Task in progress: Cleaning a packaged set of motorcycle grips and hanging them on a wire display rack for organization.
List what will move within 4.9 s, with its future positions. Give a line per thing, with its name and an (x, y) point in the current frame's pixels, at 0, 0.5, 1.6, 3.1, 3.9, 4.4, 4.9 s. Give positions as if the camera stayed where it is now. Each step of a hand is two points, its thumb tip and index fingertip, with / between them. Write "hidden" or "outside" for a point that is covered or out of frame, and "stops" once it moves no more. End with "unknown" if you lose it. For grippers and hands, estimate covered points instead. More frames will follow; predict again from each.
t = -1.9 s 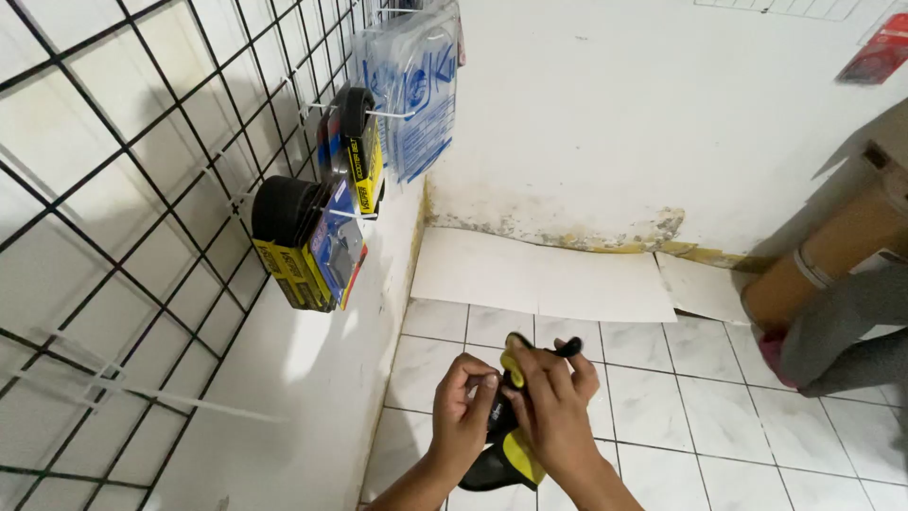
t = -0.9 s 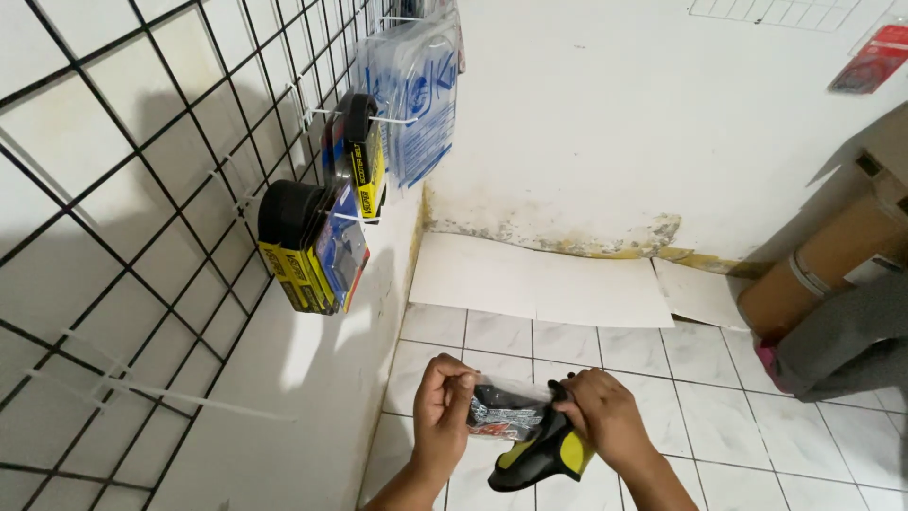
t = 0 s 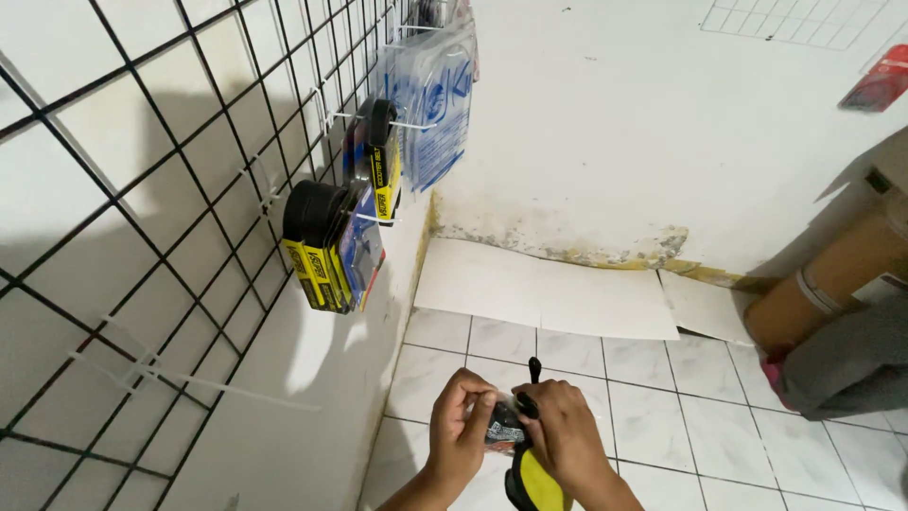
black motorcycle grips in clear plastic bag: (506, 423) (512, 431) (512, 435) (516, 441) (495, 447) (499, 448) (499, 440)
yellow and dark gray cloth: (535, 468) (589, 461) (564, 472) (535, 488) (527, 494) (540, 486) (528, 482)
left hand: (492, 396)/(492, 398) (477, 395)/(478, 394) (470, 396)/(471, 396) (488, 435)/(485, 437) (525, 443)/(514, 445) (501, 423)/(495, 420) (506, 431)/(513, 422)
right hand: (521, 416)/(519, 393) (606, 412)/(605, 376) (563, 435)/(573, 431) (554, 472)/(553, 420) (545, 461)/(539, 441) (563, 462)/(561, 434) (522, 444)/(519, 393)

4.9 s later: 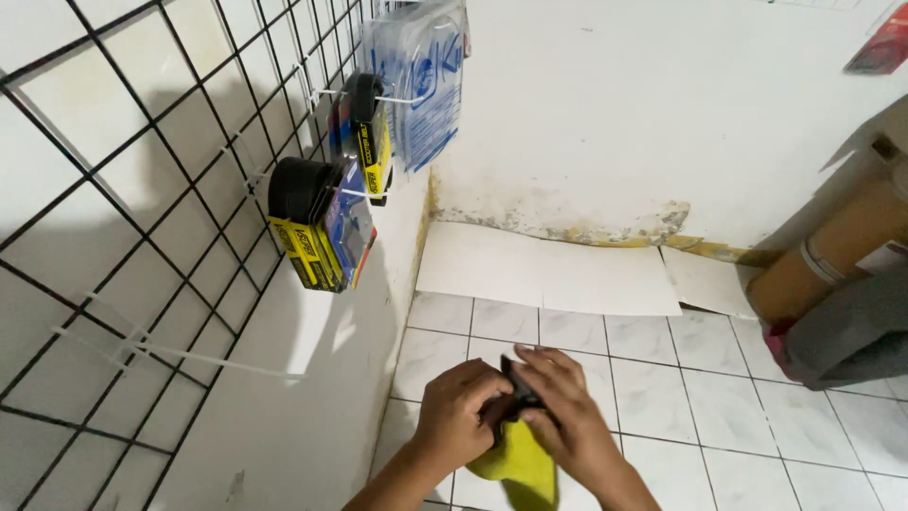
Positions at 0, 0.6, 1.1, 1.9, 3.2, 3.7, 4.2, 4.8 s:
black motorcycle grips in clear plastic bag: (492, 412) (488, 420) (483, 427) hidden (484, 443) (483, 425) (489, 415) (488, 426)
yellow and dark gray cloth: (521, 451) (494, 463) (512, 464) (511, 442) (513, 464) (516, 457) (537, 440) (513, 454)
left hand: (499, 403)/(505, 394) (507, 412)/(503, 411) (487, 401)/(484, 396) (496, 404)/(493, 402) (490, 432)/(487, 409) (479, 427)/(480, 420) (472, 403)/(472, 406) (483, 420)/(477, 418)
right hand: (515, 415)/(511, 366) (512, 427)/(513, 404) (538, 426)/(541, 406) (507, 422)/(506, 389) (521, 435)/(508, 415) (517, 417)/(516, 408) (539, 439)/(541, 397) (514, 418)/(515, 408)

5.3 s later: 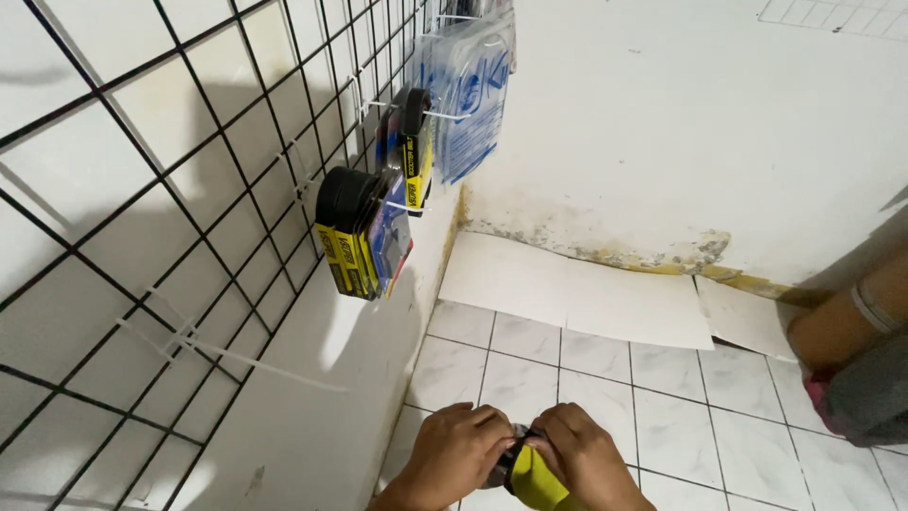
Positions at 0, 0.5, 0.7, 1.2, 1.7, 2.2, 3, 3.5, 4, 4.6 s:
black motorcycle grips in clear plastic bag: (508, 451) (506, 437) (507, 447) (508, 440) (512, 440) (516, 437) (507, 439) hidden hidden (510, 386)
yellow and dark gray cloth: (538, 476) (588, 460) (595, 471) (586, 480) (586, 479) (579, 482) (592, 475) (492, 468) (502, 455) (531, 440)
left hand: (504, 439)/(503, 439) (463, 405)/(463, 404) (454, 398)/(450, 406) (451, 397)/(453, 399) (454, 401)/(453, 370) (461, 399)/(467, 384) (457, 395)/(460, 390) (495, 406)/(490, 398) (506, 380)/(500, 374) (491, 334)/(489, 330)
right hand: (532, 442)/(536, 431) (611, 442)/(602, 424) (612, 445)/(605, 414) (587, 456)/(582, 441) (588, 441)/(581, 439) (597, 444)/(586, 438) (611, 462)/(637, 434) (495, 436)/(493, 381) (504, 398)/(515, 376) (558, 374)/(562, 374)

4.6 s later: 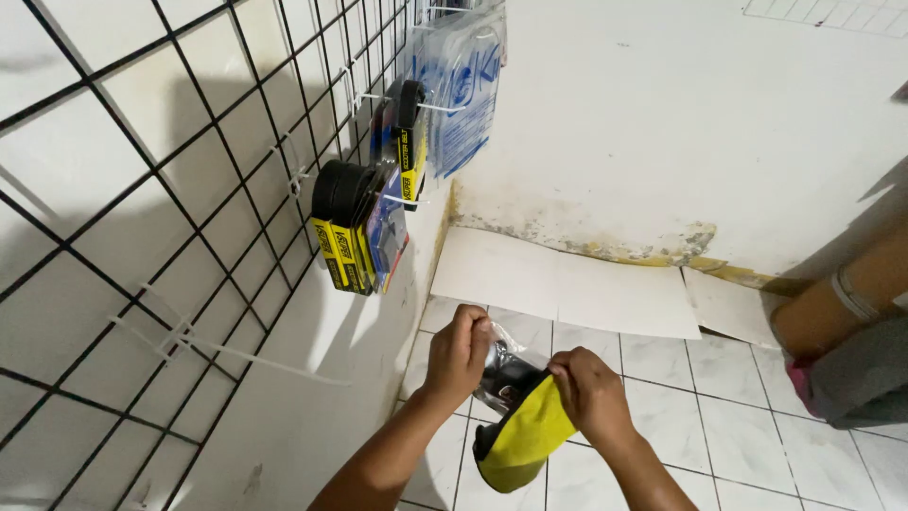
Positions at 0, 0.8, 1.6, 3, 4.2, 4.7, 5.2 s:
black motorcycle grips in clear plastic bag: (505, 378) (496, 338) (539, 326) (509, 330) (522, 319) (521, 318) (513, 320)
yellow and dark gray cloth: (526, 430) (558, 352) (567, 364) (544, 364) (516, 377) (509, 377) (526, 384)
left hand: (485, 327)/(484, 323) (482, 346)/(479, 310) (521, 352)/(520, 307) (483, 370)/(488, 353) (511, 369)/(502, 349) (499, 365)/(499, 348) (495, 353)/(502, 332)
right hand: (552, 365)/(556, 365) (567, 295)/(592, 276) (555, 406)/(563, 372) (552, 354)/(545, 317) (516, 364)/(512, 333) (504, 363)/(499, 332) (528, 365)/(523, 336)

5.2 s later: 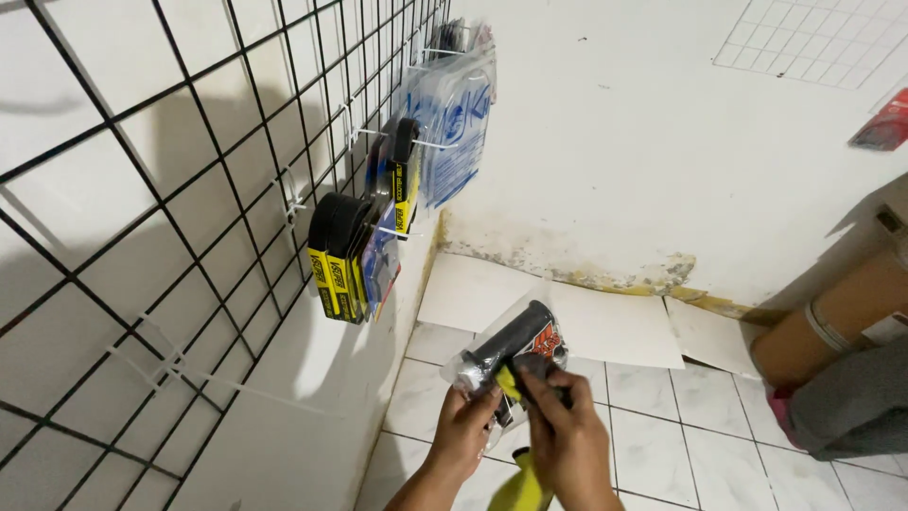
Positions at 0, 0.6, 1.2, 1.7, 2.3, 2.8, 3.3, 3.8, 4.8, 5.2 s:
black motorcycle grips in clear plastic bag: (514, 358) (513, 359) (509, 357) (517, 364) (520, 368) (516, 368) (515, 370) (522, 380) (527, 379) (528, 385)
yellow and dark gray cloth: (529, 426) (567, 424) (550, 415) (587, 405) (558, 423) (580, 430) (559, 431) (569, 430) (569, 413) (581, 419)
left hand: (496, 392)/(503, 370) (489, 392)/(494, 382) (487, 387)/(495, 361) (492, 393)/(497, 379) (488, 393)/(506, 376) (493, 397)/(504, 372) (495, 405)/(496, 393) (505, 412)/(514, 395) (506, 410)/(509, 407) (503, 410)/(509, 406)
right hand: (530, 406)/(525, 375) (571, 393)/(569, 355) (551, 417)/(547, 379) (598, 391)/(605, 353) (558, 407)/(563, 369) (592, 407)/(592, 368) (558, 401)/(551, 368) (572, 409)/(562, 358) (573, 413)/(567, 367) (584, 398)/(585, 360)

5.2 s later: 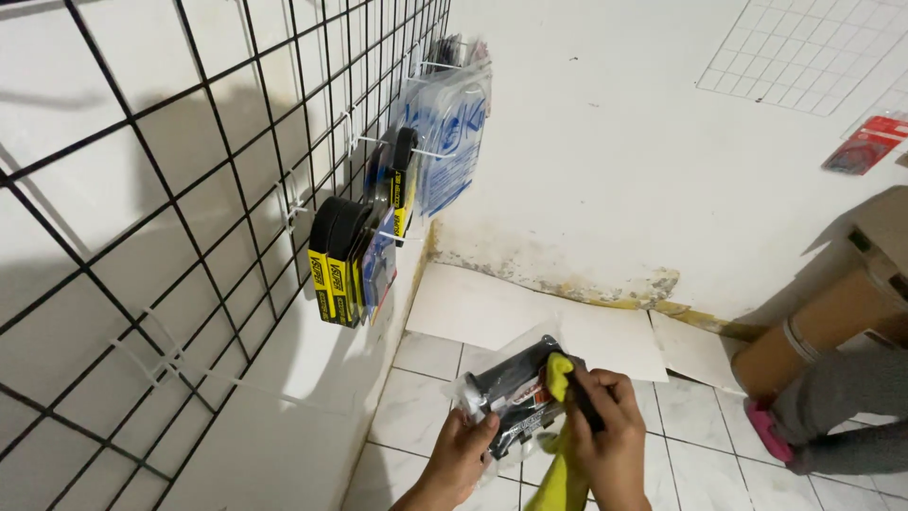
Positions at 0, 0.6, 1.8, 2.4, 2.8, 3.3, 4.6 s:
black motorcycle grips in clear plastic bag: (516, 395) (514, 404) (500, 409) (510, 416) (495, 407) (499, 410) (525, 395)
yellow and dark gray cloth: (567, 429) (622, 436) (585, 428) (599, 436) (626, 440) (634, 445) (508, 436)
left hand: (491, 419)/(497, 415) (475, 423)/(494, 405) (456, 426)/(485, 403) (467, 431)/(489, 406) (454, 426)/(481, 398) (456, 425)/(480, 401) (485, 424)/(493, 411)
right hand: (571, 408)/(572, 370) (642, 428)/(626, 410) (586, 444)/(570, 409) (595, 444)/(581, 420) (623, 456)/(610, 441) (644, 466)/(625, 435) (512, 465)/(492, 427)

